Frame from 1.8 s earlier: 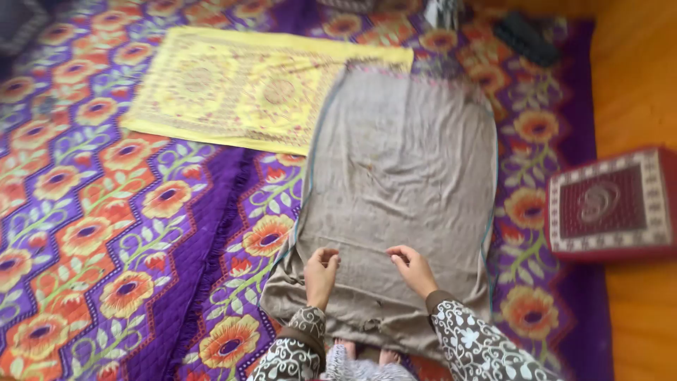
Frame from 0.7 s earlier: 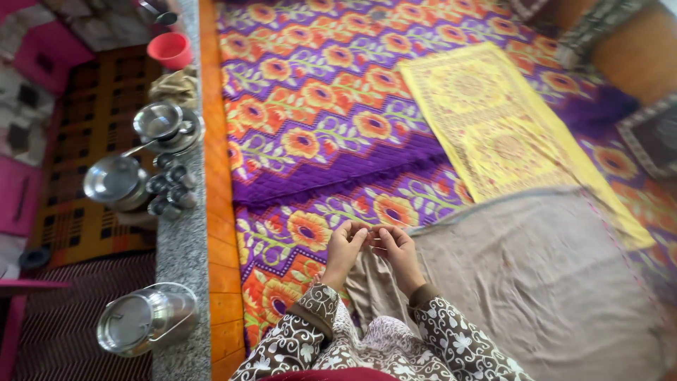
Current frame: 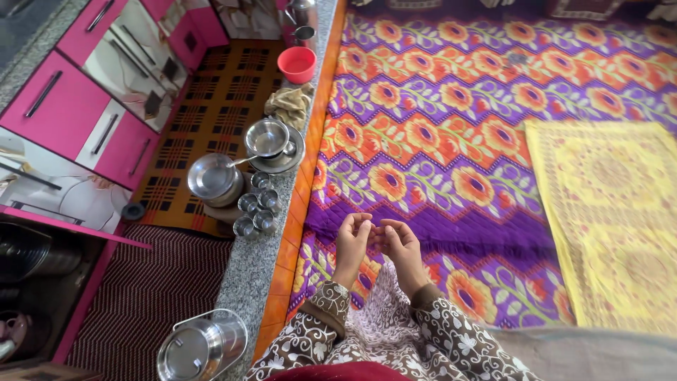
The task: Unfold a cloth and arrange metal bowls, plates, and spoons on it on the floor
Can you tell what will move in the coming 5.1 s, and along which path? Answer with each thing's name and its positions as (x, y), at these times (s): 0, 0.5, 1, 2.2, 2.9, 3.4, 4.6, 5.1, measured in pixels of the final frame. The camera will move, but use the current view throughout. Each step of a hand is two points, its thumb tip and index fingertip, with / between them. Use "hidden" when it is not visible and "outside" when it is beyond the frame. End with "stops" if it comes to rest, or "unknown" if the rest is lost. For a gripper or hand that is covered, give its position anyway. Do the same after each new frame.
steel lidded jug: (301, 13) (301, 13) (301, 13) (301, 13) (331, 31) (340, 33) (341, 4) outside
left hand: (368, 221)/(370, 217) (369, 131)/(371, 130) (367, 80)/(368, 79) (336, 36)/(323, 47) (329, 40)/(317, 36) (330, 49)/(320, 58) outside/(323, 2) outside
right hand: (389, 228)/(382, 222) (388, 131)/(381, 132) (380, 76)/(374, 78) (348, 25)/(347, 26) (335, 25)/(329, 15) (350, 8)/(331, 10) (355, 17)/(359, 23) outside/(350, 5)

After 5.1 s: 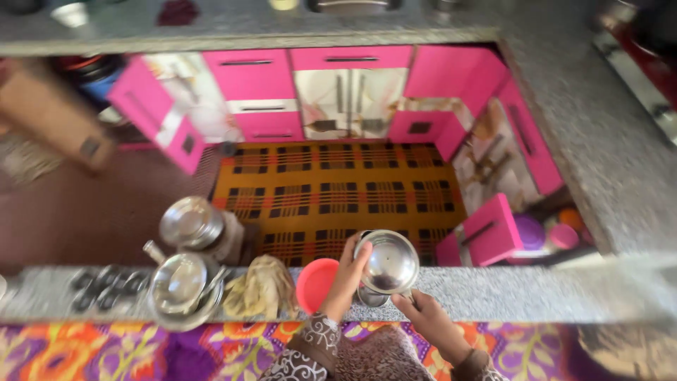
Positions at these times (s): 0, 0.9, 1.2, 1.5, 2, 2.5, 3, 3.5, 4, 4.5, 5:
steel lidded jug: (386, 262) outside outside outside hidden hidden hidden outside outside outside outside
left hand: (366, 243)/(368, 234) outside outside unknown
right hand: (395, 298)/(405, 313) outside outside outside unknown

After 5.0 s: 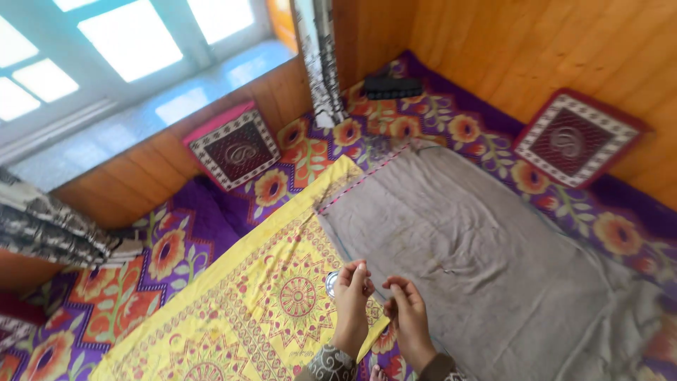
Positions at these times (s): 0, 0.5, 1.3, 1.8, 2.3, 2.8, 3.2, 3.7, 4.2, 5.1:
left hand: (360, 266)/(361, 265) (466, 361)/(467, 359) outside unknown
right hand: (395, 287)/(391, 281) outside outside unknown

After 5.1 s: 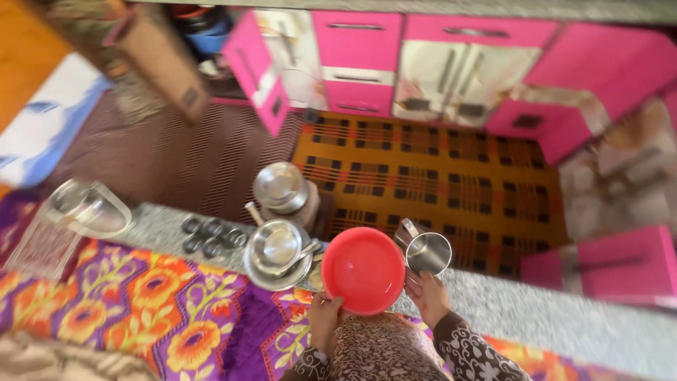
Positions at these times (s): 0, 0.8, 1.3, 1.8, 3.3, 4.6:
red plastic bowl: (363, 270) outside outside outside outside outside
steel mug: (426, 254) (276, 370) outside outside outside outside
left hand: (340, 296)/(333, 295) outside outside outside outside outside
right hand: (423, 271)/(418, 269) (302, 362)/(293, 370) outside outside outside outside

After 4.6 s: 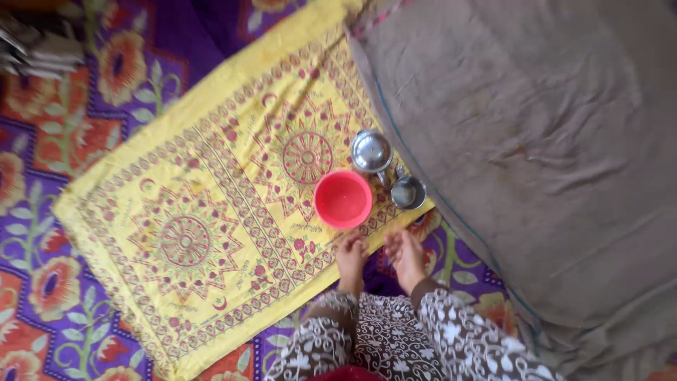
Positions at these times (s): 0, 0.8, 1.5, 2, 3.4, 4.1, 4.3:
left hand: (359, 243)/(357, 236) outside outside outside outside outside outside
right hand: (405, 231)/(396, 228) outside outside outside outside outside outside

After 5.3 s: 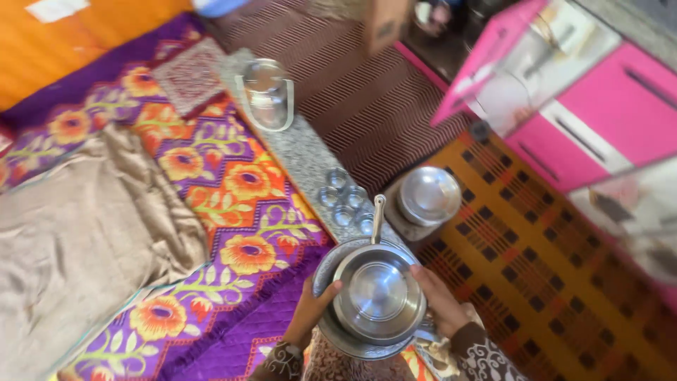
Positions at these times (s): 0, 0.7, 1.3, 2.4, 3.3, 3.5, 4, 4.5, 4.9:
large patterned steel plate: (367, 301) outside outside outside outside outside stops
wide steel bowl: (378, 293) outside outside outside outside outside outside outside outside
long steel serving spoon: (378, 218) outside outside outside outside outside outside outside outside
bunch of steel spoons: (425, 331) outside outside outside outside outside stops
left hand: (337, 282)/(324, 270) outside outside outside outside outside outside outside outside
right hand: (415, 268)/(404, 270) (171, 349)/(179, 344) outside/(12, 366) outside outside outside (3, 255)/(8, 254) outside outside

